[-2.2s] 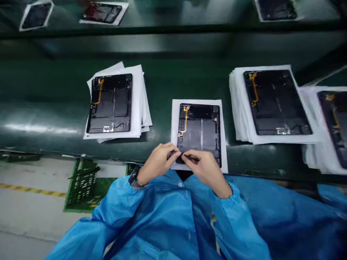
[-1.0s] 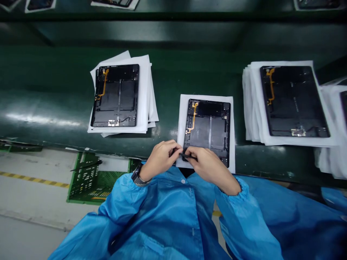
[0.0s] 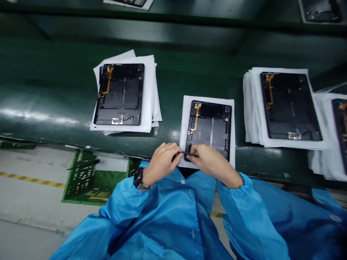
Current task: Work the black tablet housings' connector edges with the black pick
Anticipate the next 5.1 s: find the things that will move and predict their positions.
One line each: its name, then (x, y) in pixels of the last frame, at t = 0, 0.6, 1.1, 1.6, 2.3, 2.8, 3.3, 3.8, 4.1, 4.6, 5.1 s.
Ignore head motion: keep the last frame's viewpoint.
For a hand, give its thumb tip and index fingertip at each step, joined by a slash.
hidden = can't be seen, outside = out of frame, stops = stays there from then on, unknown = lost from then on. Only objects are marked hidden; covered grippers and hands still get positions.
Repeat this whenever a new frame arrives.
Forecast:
black pick tool: (190, 155) (197, 154) (201, 157) (198, 157) (202, 156) (199, 157) (199, 156) (225, 155) (213, 161) (211, 161) (212, 173)
left hand: (183, 154)/(182, 157) (186, 153)/(183, 156) (180, 150)/(181, 150) (179, 149)/(180, 148) (179, 149)/(180, 148) (180, 150)/(181, 148) (181, 150)/(181, 147) (187, 159)/(187, 146) stops
right hand: (189, 156)/(192, 159) (191, 155)/(195, 156) (192, 155)/(194, 161) (190, 155)/(196, 161) (190, 152)/(198, 161) (189, 155)/(197, 161) (190, 154)/(198, 161) (220, 148)/(208, 156) (203, 158)/(201, 158) (200, 157)/(198, 157) (200, 167)/(197, 161)

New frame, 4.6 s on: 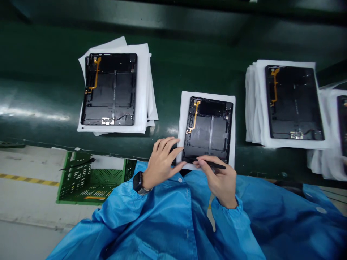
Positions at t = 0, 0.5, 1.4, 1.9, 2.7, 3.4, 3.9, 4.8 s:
black pick tool: (210, 164) (212, 178) (202, 184) (202, 183) (203, 183) (205, 178) (211, 181) (225, 180)
right hand: (200, 160)/(197, 160) (199, 171)/(196, 165) (195, 175)/(194, 170) (194, 175)/(194, 169) (195, 175)/(195, 170) (199, 173)/(197, 168) (202, 175)/(199, 169) (213, 174)/(210, 167)

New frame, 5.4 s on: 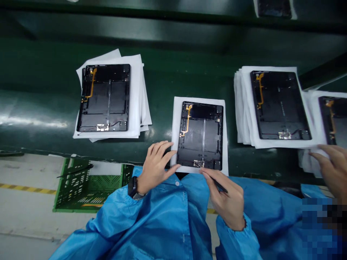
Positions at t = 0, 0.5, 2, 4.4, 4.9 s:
black tablet housing with white foam sheet: (201, 134) (201, 134) (213, 142) (291, 105) (290, 104)
left hand: (178, 163)/(177, 152) (178, 163)/(177, 152) (203, 111)/(204, 104) (299, 58)/(287, 58) (300, 56)/(289, 55)
right hand: (203, 177)/(199, 170) (204, 179)/(200, 172) (214, 185)/(200, 183) unknown

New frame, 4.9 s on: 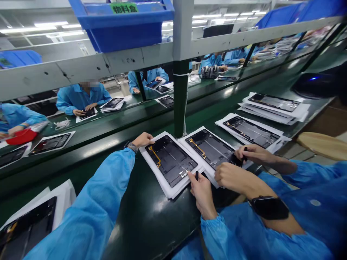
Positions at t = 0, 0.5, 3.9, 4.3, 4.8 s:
black pick tool: hidden (198, 190) (121, 206) (78, 221) (79, 216)
black tablet housing with white foam sheet: (170, 160) (174, 158) (161, 169) stops
black tablet housing with white foam sheet: (24, 229) (24, 229) outside outside (34, 258)
left hand: (156, 140)/(155, 139) (155, 141)/(154, 141) outside outside outside

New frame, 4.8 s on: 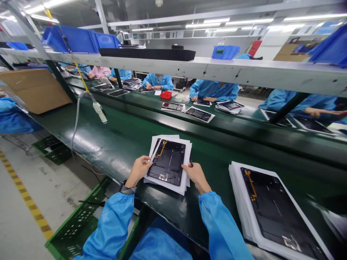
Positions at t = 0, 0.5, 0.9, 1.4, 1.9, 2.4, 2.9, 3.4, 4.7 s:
black pick tool: (191, 165) (190, 163) (192, 161) (248, 238) (238, 241) (240, 242) (251, 259) (239, 246) outside
black tablet housing with white foam sheet: (168, 162) (169, 164) (168, 161) (213, 219) (209, 214) (211, 211) (213, 215) (204, 204) (207, 203)
left hand: (153, 162)/(151, 161) (150, 163)/(152, 159) (151, 161)/(151, 158) (188, 189)/(191, 190) (185, 184)/(186, 182) (198, 174)/(196, 174) (211, 177)/(209, 178) (202, 171)/(200, 171) (205, 232)/(206, 212)
right hand: (181, 163)/(183, 163) (181, 163)/(183, 162) (182, 158)/(184, 160) (236, 225)/(234, 219) (235, 236)/(233, 228) (233, 232)/(232, 227) (244, 248)/(240, 245) (232, 235)/(228, 234) (241, 248)/(236, 251)

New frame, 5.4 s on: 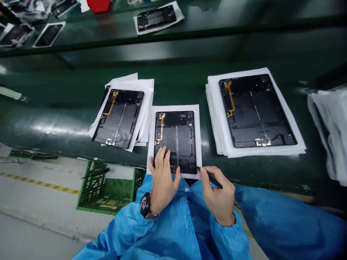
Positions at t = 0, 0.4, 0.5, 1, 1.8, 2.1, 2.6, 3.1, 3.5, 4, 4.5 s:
black pick tool: (212, 179) (211, 180) (209, 179) (209, 176) (201, 182) (203, 181) (204, 181) (213, 169) (209, 172) (206, 168) (214, 164)
right hand: (202, 172)/(200, 172) (202, 171)/(199, 172) (200, 171)/(198, 172) (201, 168)/(200, 171) (191, 176)/(188, 177) (194, 176)/(191, 176) (193, 177)/(190, 178) (199, 167)/(198, 169) (195, 169)/(194, 172) (193, 165)/(193, 169) (201, 159)/(203, 164)

